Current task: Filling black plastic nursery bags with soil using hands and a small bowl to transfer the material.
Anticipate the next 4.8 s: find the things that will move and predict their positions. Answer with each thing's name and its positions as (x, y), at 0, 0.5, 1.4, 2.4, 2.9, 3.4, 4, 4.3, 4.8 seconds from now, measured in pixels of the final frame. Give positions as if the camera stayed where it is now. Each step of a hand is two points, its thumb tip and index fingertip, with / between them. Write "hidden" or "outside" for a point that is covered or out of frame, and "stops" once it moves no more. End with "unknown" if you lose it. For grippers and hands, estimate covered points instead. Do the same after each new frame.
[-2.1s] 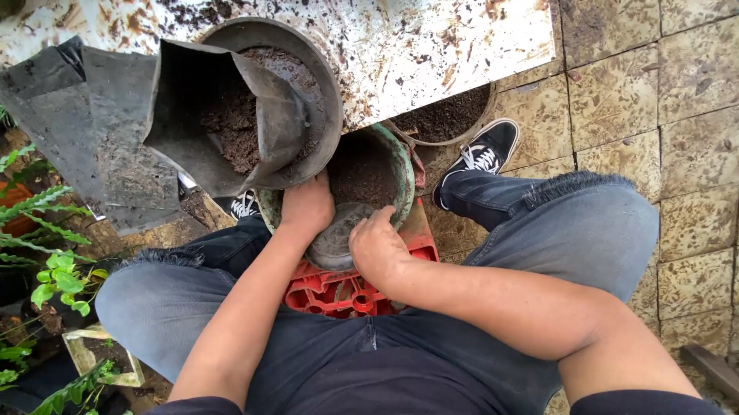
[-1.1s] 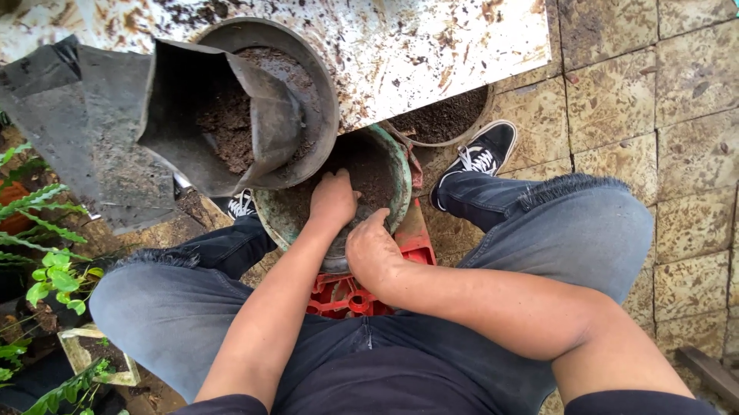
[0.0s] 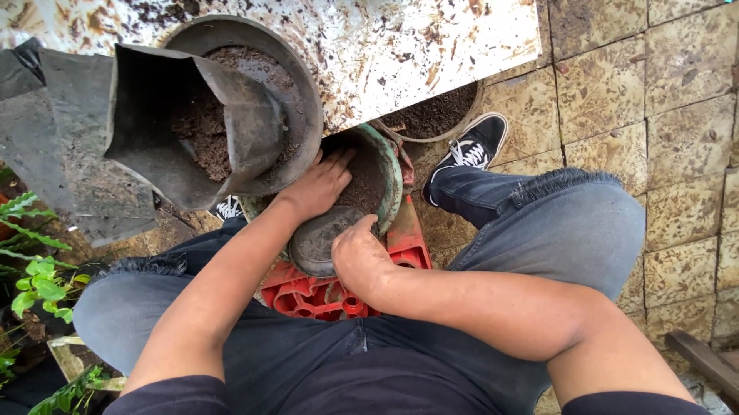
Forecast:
small dark gray bowl: (323, 239) (325, 240) (316, 172) (318, 189) (318, 196) hidden hidden hidden (338, 180)
green bucket of soil: (328, 184) (328, 184) (312, 195) (314, 199) (322, 195) (318, 198) (312, 201) (314, 198) (322, 194)
left hand: (346, 185)/(344, 177) (347, 194)/(334, 185) (271, 206)/(261, 208) (256, 187)/(243, 184) (257, 187)/(247, 184) (260, 189)/(252, 188) (258, 184)/(252, 185) stops
right hand: (343, 262)/(349, 238) (344, 262)/(350, 239) (328, 177)/(328, 170) (381, 160)/(389, 162) (348, 219)/(344, 210) (382, 159)/(387, 160) (332, 159)/(343, 167) (321, 174)/(332, 182) (335, 208)/(330, 197)

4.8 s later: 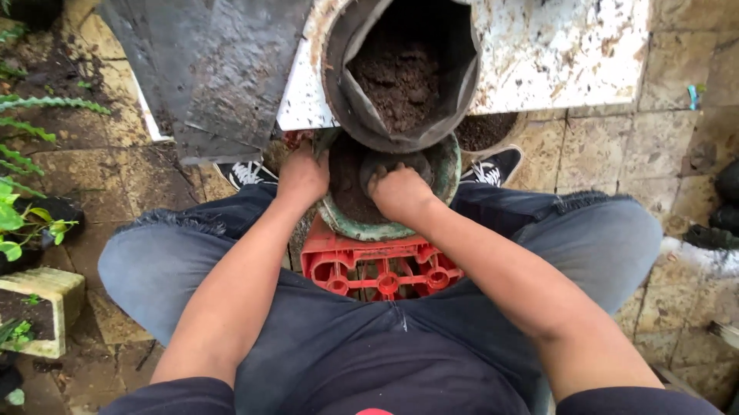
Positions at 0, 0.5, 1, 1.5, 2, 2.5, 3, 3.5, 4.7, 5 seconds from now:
small dark gray bowl: (393, 168) hidden hidden hidden hidden hidden hidden hidden (370, 180) (433, 148)
right hand: (385, 194)/(379, 183) (413, 153)/(417, 163) (430, 152)/(435, 158) (398, 119)/(403, 126) (365, 106)/(369, 114) (367, 185)/(370, 181) (425, 177)/(435, 150) (425, 160)/(429, 166) (384, 189)/(378, 188) (433, 172)/(447, 150)

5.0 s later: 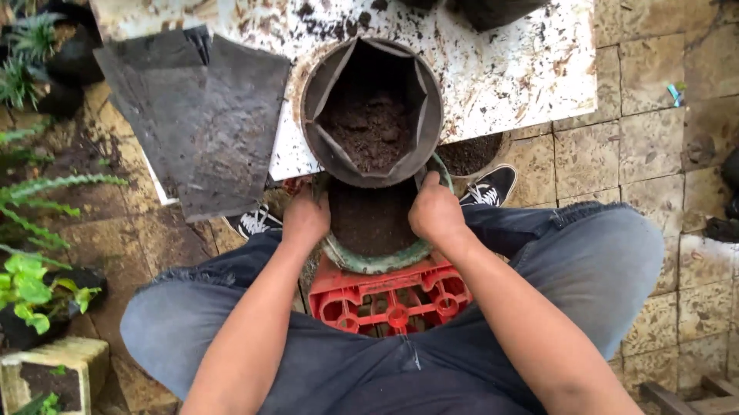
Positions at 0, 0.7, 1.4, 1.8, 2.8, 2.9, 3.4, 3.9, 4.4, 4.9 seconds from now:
small dark gray bowl: (423, 178) (414, 181) (406, 185) (434, 172) hidden hidden (387, 207) (433, 173) (417, 185) (399, 197)
right hand: (425, 200)/(437, 177) (385, 178)/(381, 169) (418, 203)/(417, 176) (435, 193)/(438, 175) (370, 203)/(376, 196) (368, 207)/(373, 197) (358, 230)/(360, 224) (430, 195)/(438, 190) (416, 182)/(421, 190) (362, 201)/(369, 208)

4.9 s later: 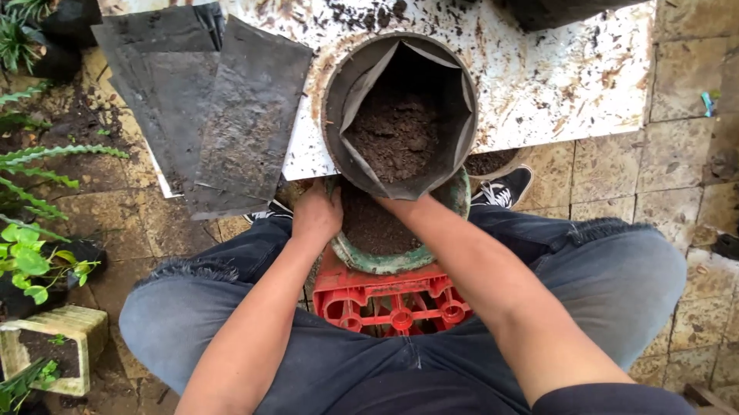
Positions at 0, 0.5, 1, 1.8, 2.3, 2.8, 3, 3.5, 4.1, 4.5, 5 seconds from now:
small dark gray bowl: (414, 196) (392, 210) (452, 171) (424, 190) (403, 204) (435, 186) (438, 180) (440, 187) (435, 205) (478, 231) (498, 245)
left hand: (341, 190)/(322, 183) (345, 187)/(327, 189) (343, 187)/(326, 185) (339, 185)/(322, 182) (344, 185)/(320, 188) (402, 236)/(373, 205) (392, 205)/(360, 184) (400, 223)/(386, 207) (422, 244)/(412, 217) (402, 258)/(396, 239) (417, 264)/(413, 247)
right hand: (373, 195)/(380, 202) (360, 233)/(365, 230) (442, 191)/(448, 182) (400, 169)/(406, 159) (378, 230)/(371, 218) (455, 210)/(449, 183) (459, 207)/(454, 176) (446, 210)/(444, 188) (443, 206)/(443, 188) (493, 232)/(498, 211) (524, 250)/(533, 225)

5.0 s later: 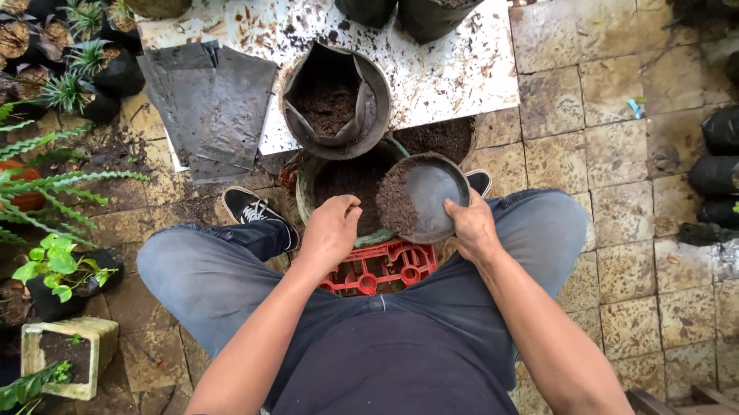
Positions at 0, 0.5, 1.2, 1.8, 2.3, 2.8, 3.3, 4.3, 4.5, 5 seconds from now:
small dark gray bowl: (424, 198) (430, 125) (340, 54) (320, 52) (324, 57) (321, 53) (323, 54) (328, 53) (333, 51) (378, 60)
left hand: (355, 207)/(355, 200) (313, 139)/(318, 154) (309, 48)/(286, 71) (304, 50)/(306, 56) (297, 49)/(306, 44) (307, 69)/(300, 40) (327, 114)/(323, 62) (334, 127)/(337, 90) (346, 128)/(329, 135) (323, 130)/(331, 124)
right hand: (440, 197)/(450, 182) (450, 115)/(466, 103) (377, 62)/(373, 43) (365, 78)/(347, 42) (365, 76)/(352, 38) (364, 73)/(348, 46) (365, 79)/(348, 34) (368, 78)/(356, 29) (370, 70)/(359, 20) (412, 67)/(422, 31)

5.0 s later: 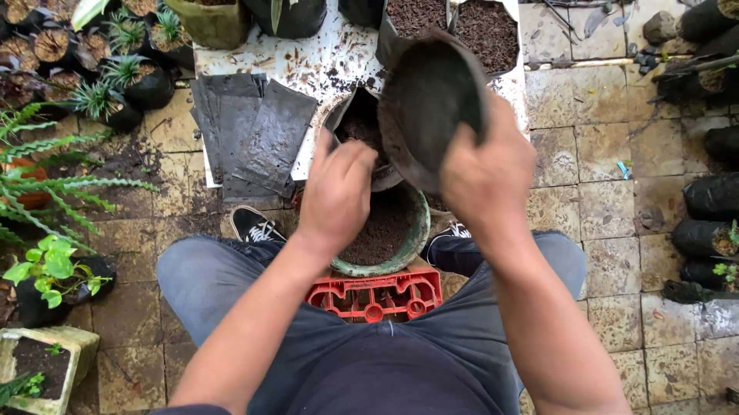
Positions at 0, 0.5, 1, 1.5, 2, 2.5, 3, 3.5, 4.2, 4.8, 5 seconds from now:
small dark gray bowl: (432, 112) (418, 227) (395, 226) (397, 212) (369, 199) (376, 219) (362, 227) (394, 204) (353, 226) stops
left hand: (371, 165)/(377, 160) (382, 229)/(377, 223) (390, 174)/(370, 150) (391, 181)/(385, 174) (326, 234)/(305, 220) (325, 234)/(309, 225) stops
right hand: (463, 121)/(473, 92) (439, 227)/(438, 220) (411, 228)/(409, 220) (412, 219)/(412, 209) (381, 211)/(375, 196) (372, 236)/(365, 232) (354, 246)/(345, 240) (403, 218)/(406, 202) (378, 226)/(365, 208) (358, 223)/(373, 222) (357, 223)/(369, 218)

